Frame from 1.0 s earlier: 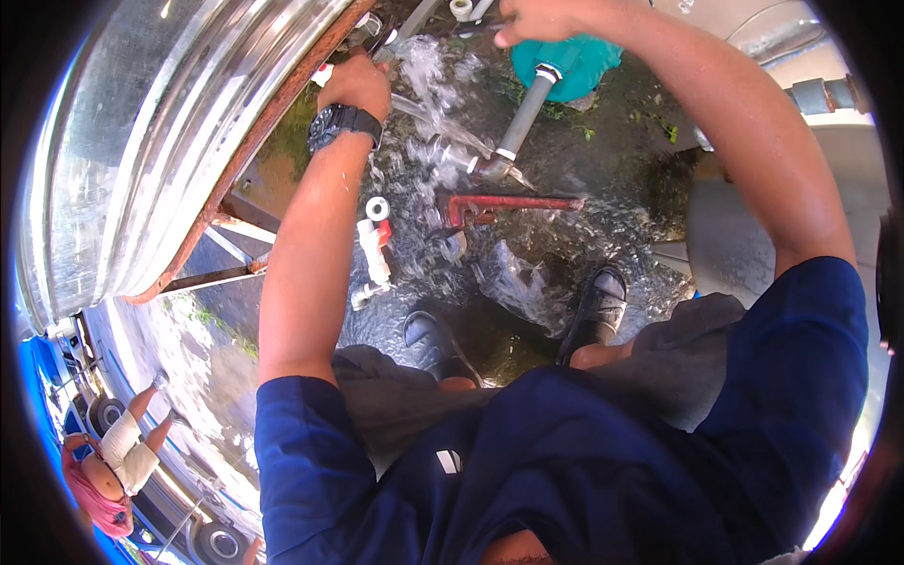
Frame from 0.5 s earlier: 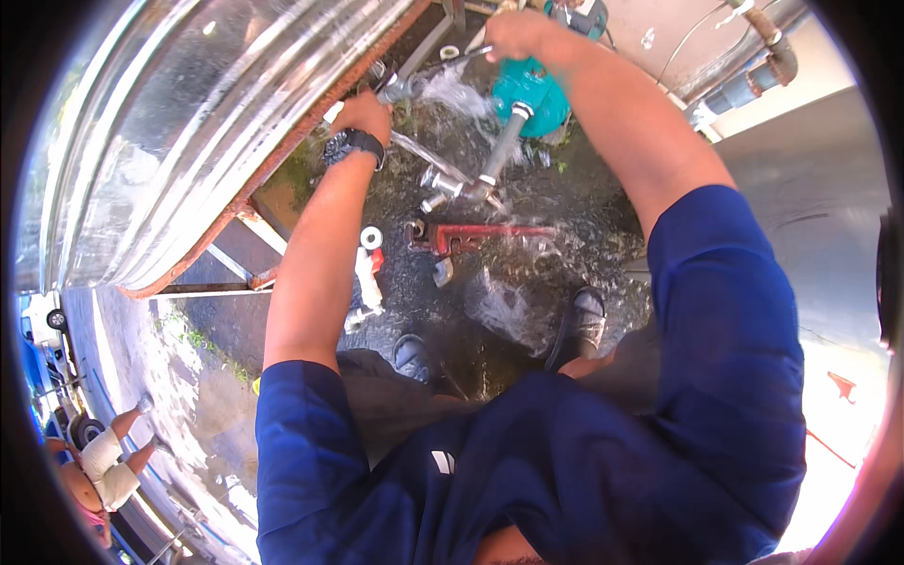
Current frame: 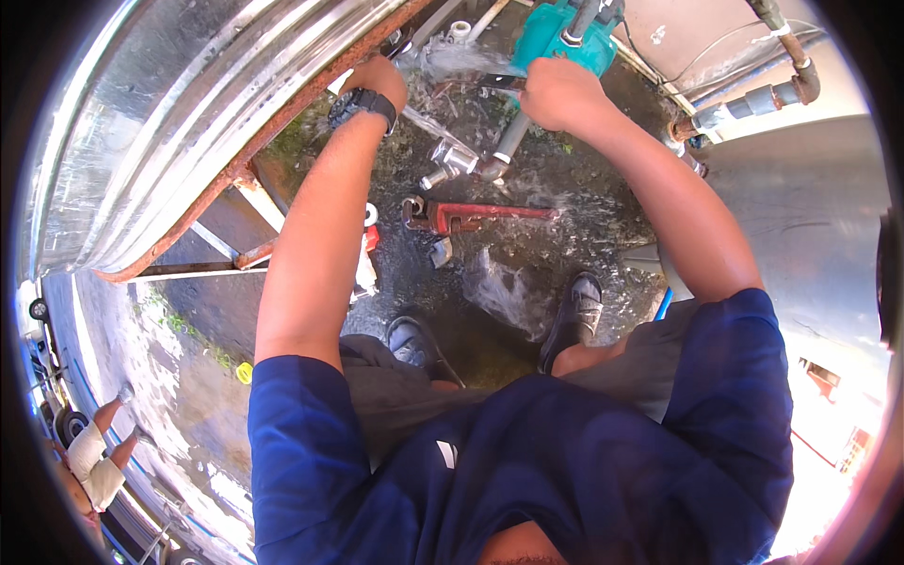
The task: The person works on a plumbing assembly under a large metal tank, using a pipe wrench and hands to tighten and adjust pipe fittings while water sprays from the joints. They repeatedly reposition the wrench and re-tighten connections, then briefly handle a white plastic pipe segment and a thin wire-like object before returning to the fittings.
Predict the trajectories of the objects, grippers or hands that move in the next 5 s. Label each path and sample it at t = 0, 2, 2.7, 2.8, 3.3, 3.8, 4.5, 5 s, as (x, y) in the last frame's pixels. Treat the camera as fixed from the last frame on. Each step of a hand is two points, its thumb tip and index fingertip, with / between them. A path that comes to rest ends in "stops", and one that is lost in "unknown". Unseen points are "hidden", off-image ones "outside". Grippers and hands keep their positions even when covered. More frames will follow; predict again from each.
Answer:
dark steel self-adjusting wrench: (501, 82) (451, 108) (415, 207) (424, 218) (432, 235) (426, 256) (373, 290) (365, 300)
orange and black handled adjustable wrench: (391, 51) (360, 119) (360, 123) (362, 128) (381, 139) stops
left hand: (384, 84)/(372, 75) (384, 93)/(383, 79) (382, 92)/(379, 86) (384, 78)/(370, 79) (368, 175)/(363, 146) (409, 245)/(404, 259) (367, 264)/(379, 262) (373, 261)/(379, 265)
right hand: (538, 100)/(540, 98) (439, 133)/(435, 132) (421, 231)/(426, 239) (426, 241)/(433, 245) (429, 251)/(443, 249) (436, 279)/(448, 266) (413, 123)/(428, 109) (402, 193)/(403, 184)

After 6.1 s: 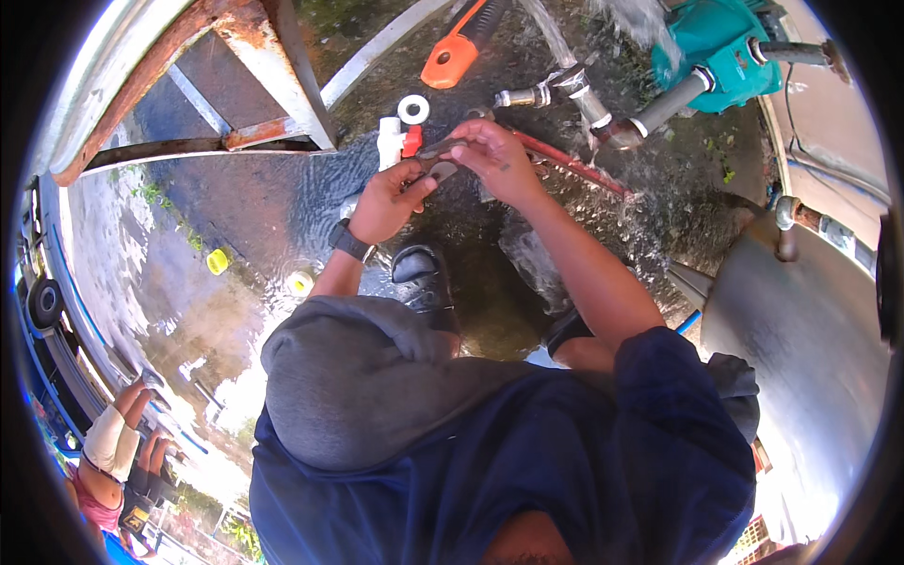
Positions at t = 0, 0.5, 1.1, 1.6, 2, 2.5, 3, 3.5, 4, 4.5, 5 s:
dark steel self-adjusting wrench: (428, 169) (411, 202) (409, 209) (425, 206) (427, 208) (424, 210) (417, 209) (430, 210) (431, 223) (452, 213) (455, 207)
left hand: (431, 180)/(431, 181) (409, 173)/(424, 178) (404, 161)/(419, 159) (413, 157)/(428, 158) (415, 160)/(427, 159) (413, 161)/(425, 159) (418, 161)/(425, 159) (425, 166)/(415, 137) (412, 154)/(408, 151) stops
right hand: (453, 151)/(452, 135) (504, 69)/(508, 64) (440, 160)/(435, 151) (441, 163)/(440, 156) (441, 169)/(439, 160) (436, 161)/(437, 158) (434, 163)/(435, 160) (439, 159)/(439, 160) (431, 162)/(427, 153) (434, 166)/(419, 165) (436, 153)/(422, 155)

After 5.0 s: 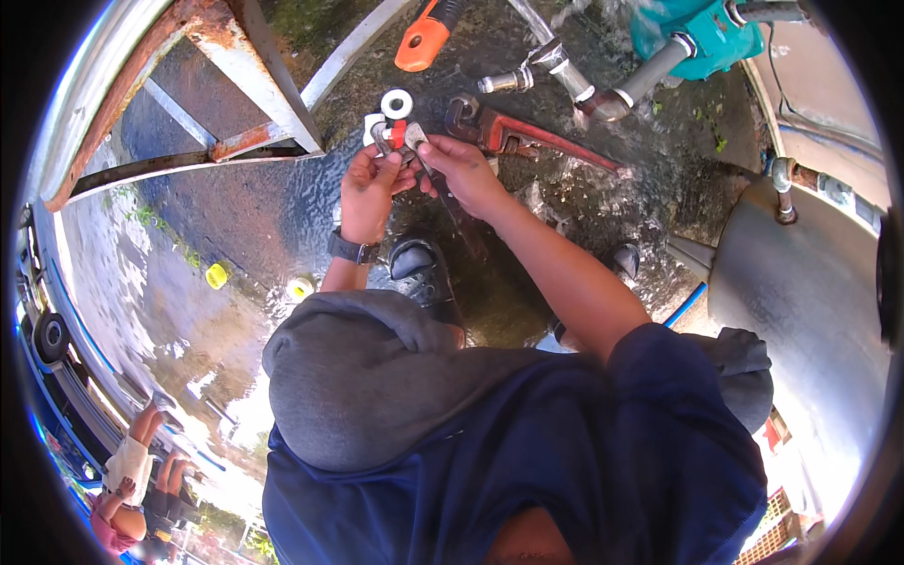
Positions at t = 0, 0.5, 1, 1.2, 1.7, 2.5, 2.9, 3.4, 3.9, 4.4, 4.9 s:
dark steel self-adjusting wrench: (446, 198) (449, 185) (441, 171) (439, 170) (436, 170) (436, 171) (417, 157) (412, 153) (409, 145) (399, 142) (405, 137)
left hand: (394, 155)/(395, 146) (399, 151)/(402, 147) (406, 153)/(411, 149) (406, 152)/(411, 149) (407, 155)/(409, 152) (407, 153)/(412, 153) (400, 157)/(406, 155) (398, 161)/(403, 160) (399, 155)/(401, 150) (393, 154)/(395, 154) (392, 153)/(396, 147)
right hand: (423, 145)/(408, 149) (432, 142)/(415, 148) (438, 144)/(432, 143) (437, 150)/(431, 147) (437, 152)/(431, 148) (431, 153)/(425, 148) (420, 153)/(420, 150) (415, 160)/(412, 145) (414, 149)/(417, 145) (403, 140)/(403, 138) (407, 136)/(412, 128)

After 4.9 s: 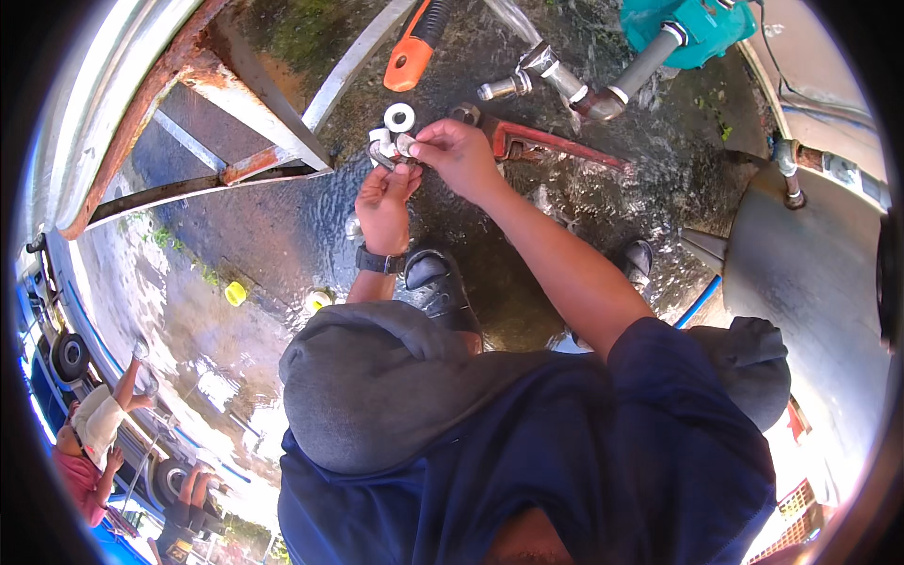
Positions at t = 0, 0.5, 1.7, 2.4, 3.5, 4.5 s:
dark steel self-adjusting wrench: (410, 150) (459, 196) (426, 159) (421, 173) (431, 176) (444, 237)
left hand: (399, 166)/(402, 160) (394, 162)/(399, 160) (407, 179)/(408, 168) (400, 188)/(406, 186) (410, 169)/(418, 162) (426, 185)/(431, 183)
right hand: (411, 148)/(416, 140) (420, 164)/(420, 177) (418, 166)/(424, 160) (414, 170)/(425, 180) (423, 164)/(422, 176) (479, 102)/(480, 91)

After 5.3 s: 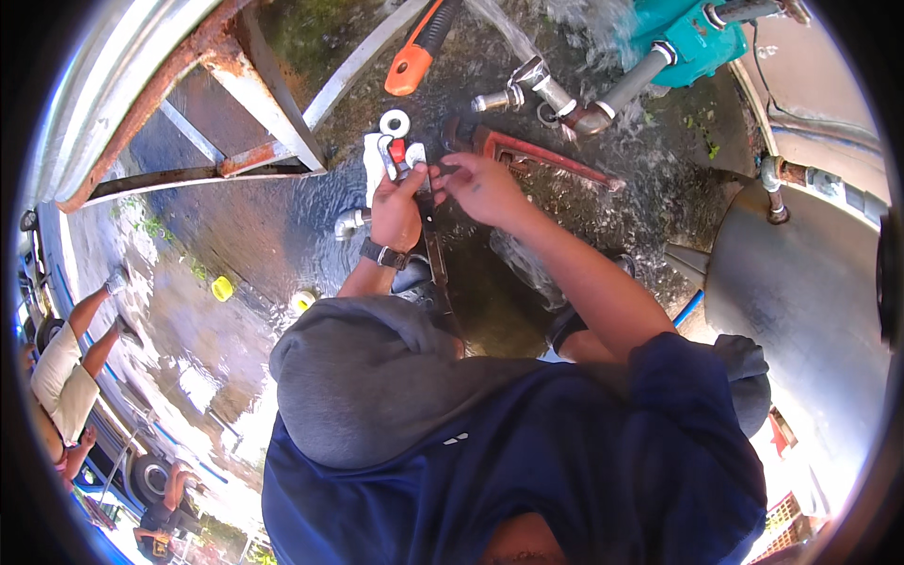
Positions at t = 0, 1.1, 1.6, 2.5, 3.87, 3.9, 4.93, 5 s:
dark steel self-adjusting wrench: (428, 226) (477, 57) outside outside (504, 19) (508, 21) (483, 29) (480, 26)
orange and black handled adjustable wrench: (431, 31) (431, 31) outside outside outside outside (411, 9) (411, 9)
left hand: (419, 169)/(420, 160) (422, 143)/(402, 126) outside outside outside outside outside outside
right hand: (444, 181)/(445, 166) (457, 45)/(450, 61) outside outside (500, 36)/(477, 51) (507, 38)/(490, 50) (487, 58)/(483, 73) (480, 58)/(477, 74)

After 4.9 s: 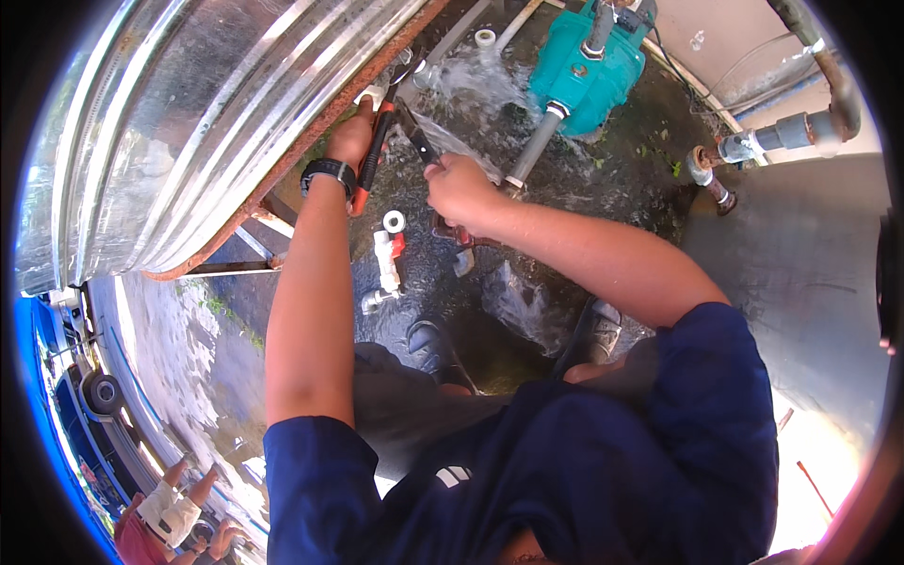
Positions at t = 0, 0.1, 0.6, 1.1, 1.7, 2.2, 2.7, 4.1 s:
dark steel self-adjusting wrench: (421, 145) (419, 144) (420, 129) (412, 107) (410, 105) (410, 111) (448, 96) (420, 117)
left hand: (371, 101)/(385, 124) (368, 102)/(388, 121) (403, 90)/(410, 97) (394, 64)/(407, 89) (417, 93)/(401, 91) (374, 148)/(360, 137) (377, 149)/(359, 138) (431, 66)/(408, 85)
right hand: (428, 167)/(431, 178) (423, 168)/(427, 179) (411, 154)/(409, 159) (377, 141)/(378, 142) (385, 141)/(367, 142) (406, 145)/(369, 161) (450, 112)/(438, 140) (404, 146)/(414, 142)

